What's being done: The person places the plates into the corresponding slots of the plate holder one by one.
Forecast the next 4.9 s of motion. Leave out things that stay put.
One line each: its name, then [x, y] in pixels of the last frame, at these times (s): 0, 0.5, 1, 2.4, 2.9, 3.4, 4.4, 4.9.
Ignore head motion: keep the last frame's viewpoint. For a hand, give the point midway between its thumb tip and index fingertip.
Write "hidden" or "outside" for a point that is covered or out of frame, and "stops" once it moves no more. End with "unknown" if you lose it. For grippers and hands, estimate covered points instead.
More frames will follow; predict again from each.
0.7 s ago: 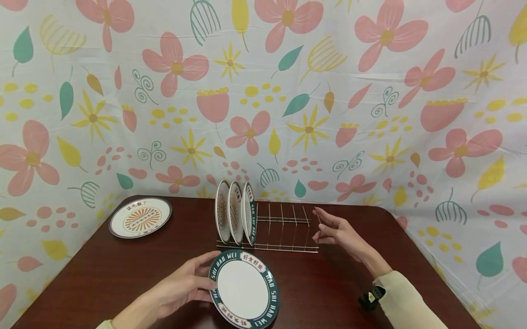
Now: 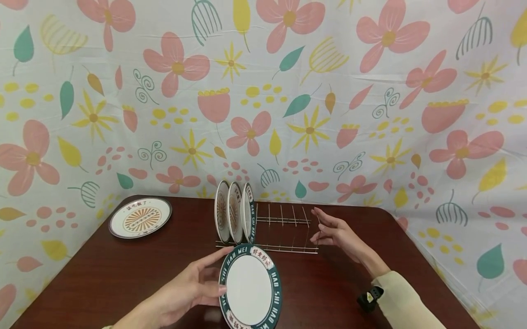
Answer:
white plate with teal lettered rim: [249, 289] [246, 262] [247, 237] [257, 228] [260, 223] [259, 218] stops
left hand: [238, 266] [242, 252] [247, 236] [264, 223] [270, 218] [267, 212] [266, 215] [232, 230]

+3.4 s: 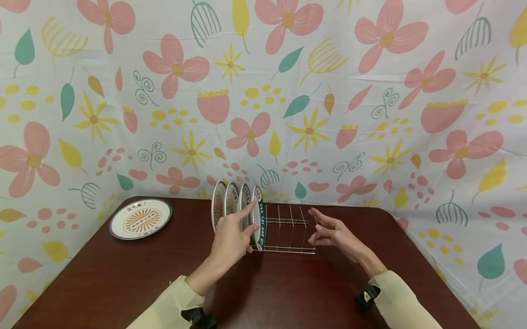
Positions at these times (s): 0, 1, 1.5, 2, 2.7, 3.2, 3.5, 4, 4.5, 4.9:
white plate with orange sunburst: [141, 219] [141, 219] [141, 219] [141, 219] [141, 219] [149, 230] [153, 236] [162, 248] [170, 267] [182, 281]
left hand: [266, 212] [265, 216] [231, 231] [131, 220] [127, 228] [132, 233] [138, 236] [149, 243] [160, 256] [170, 266]

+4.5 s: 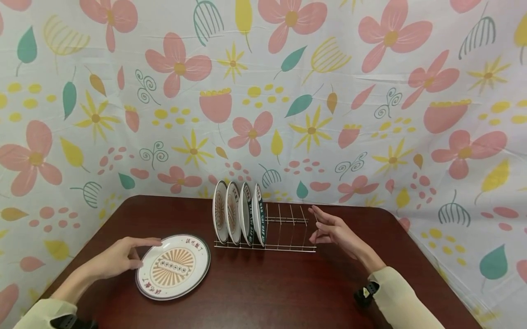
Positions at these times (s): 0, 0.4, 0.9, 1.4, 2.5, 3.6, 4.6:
white plate with orange sunburst: [173, 267] [185, 280] [201, 292] [225, 298] [239, 299] [261, 252] [265, 228]
left hand: [162, 255] [172, 266] [189, 273] [210, 279] [225, 273] [252, 245] [260, 228]

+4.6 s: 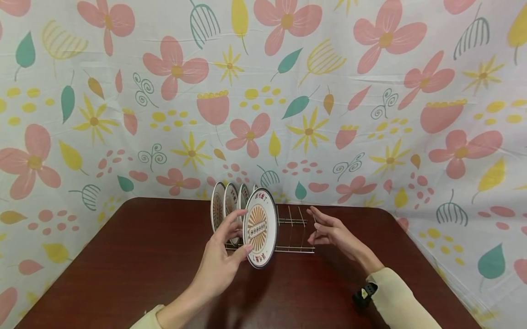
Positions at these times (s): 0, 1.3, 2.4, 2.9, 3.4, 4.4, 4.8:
white plate with orange sunburst: [260, 228] [269, 226] [270, 223] [270, 221] [270, 216] stops
left hand: [258, 229] [276, 222] [278, 215] [278, 212] [277, 213] [270, 219] [259, 226]

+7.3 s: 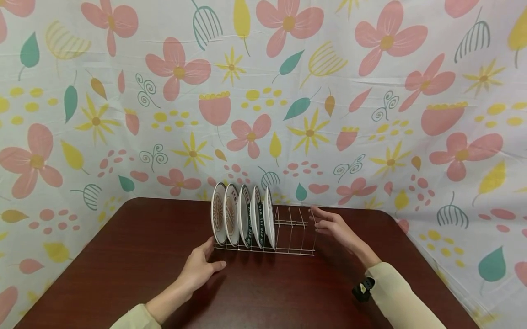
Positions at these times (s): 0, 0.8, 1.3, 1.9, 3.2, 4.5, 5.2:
white plate with teal lettered rim: [257, 217] [252, 220] [250, 221] [242, 222] [245, 221] [244, 229] [245, 232]
white plate with orange sunburst: [268, 218] [265, 222] [263, 224] [256, 229] [255, 231] [255, 240] [252, 239]
metal wire plate rack: [265, 234] [261, 239] [259, 241] [253, 247] [256, 252] [258, 264] [253, 267]
left hand: [227, 249] [221, 247] [218, 244] [213, 236] [278, 267] [266, 277] [250, 274]
right hand: [322, 214] [319, 227] [318, 233] [315, 249] [303, 246] [299, 275] [283, 281]

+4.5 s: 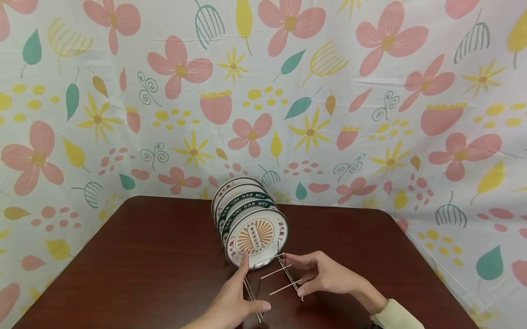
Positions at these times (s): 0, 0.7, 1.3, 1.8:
left hand: [267, 275] [251, 272] [247, 270] [247, 270]
right hand: [299, 273] [284, 279] [278, 279] [278, 279]

